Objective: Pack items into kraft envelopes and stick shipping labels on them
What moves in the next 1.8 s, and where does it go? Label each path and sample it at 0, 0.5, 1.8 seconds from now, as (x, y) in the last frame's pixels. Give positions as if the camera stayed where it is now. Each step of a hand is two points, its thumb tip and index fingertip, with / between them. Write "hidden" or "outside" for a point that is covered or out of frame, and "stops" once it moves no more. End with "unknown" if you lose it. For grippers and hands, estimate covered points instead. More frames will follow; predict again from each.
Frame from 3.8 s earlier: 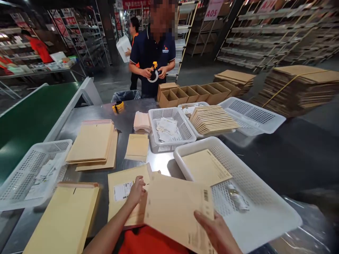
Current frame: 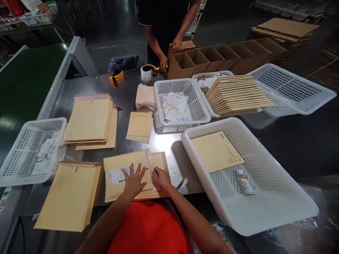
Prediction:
kraft padded envelope with shipping label: (129, 176) (126, 176) (134, 183)
left hand: (146, 181)/(145, 167) (143, 180)/(141, 167) (113, 177)/(114, 176)
right hand: (154, 171)/(154, 175) (146, 173)/(146, 174) (149, 170)/(151, 177)

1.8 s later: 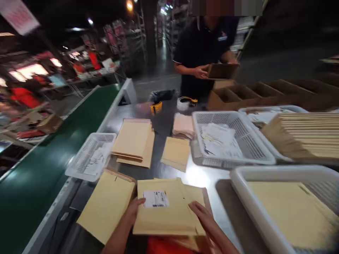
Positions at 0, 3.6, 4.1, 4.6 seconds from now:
kraft padded envelope with shipping label: (197, 198) (165, 202) (162, 200) (177, 218)
left hand: (142, 194)/(142, 193) (168, 204)/(172, 205) (188, 222)/(188, 213) (204, 198)/(208, 188)

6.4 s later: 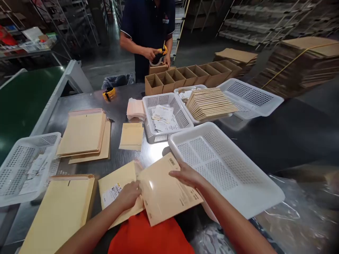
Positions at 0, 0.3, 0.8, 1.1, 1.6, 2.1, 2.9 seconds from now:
kraft padded envelope with shipping label: (121, 192) (118, 192) (120, 184) (122, 186) (141, 185) (127, 180) (127, 181)
flat kraft product sleeve with barcode: (168, 188) (157, 179) (161, 184) (158, 184) hidden hidden hidden
left hand: (136, 194)/(141, 194) (137, 208)/(140, 208) (139, 208)/(138, 211) (145, 207)/(143, 205) (153, 186)/(153, 187) (142, 178)/(147, 171) (139, 186)/(140, 169)
right hand: (170, 172)/(169, 165) (158, 163)/(159, 160) (167, 172)/(168, 171) (165, 174)/(165, 172) (155, 179)/(151, 176) (147, 175)/(146, 178) (178, 166)/(178, 169)

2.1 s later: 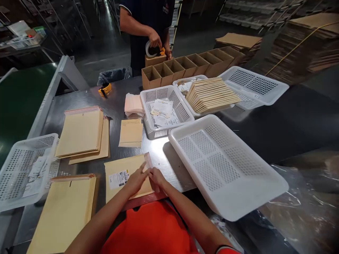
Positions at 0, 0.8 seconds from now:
left hand: (143, 176)/(148, 169) (142, 183)/(142, 167)
right hand: (149, 172)/(147, 175) (180, 163)/(180, 166)

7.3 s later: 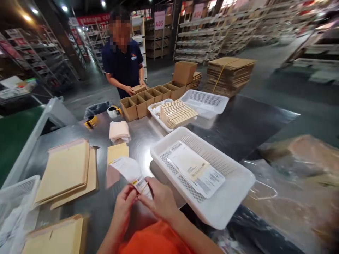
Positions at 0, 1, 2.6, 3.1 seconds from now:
strip of white shipping labels: (130, 175) outside (93, 201) (101, 202)
left hand: (135, 189)/(137, 185) outside outside outside

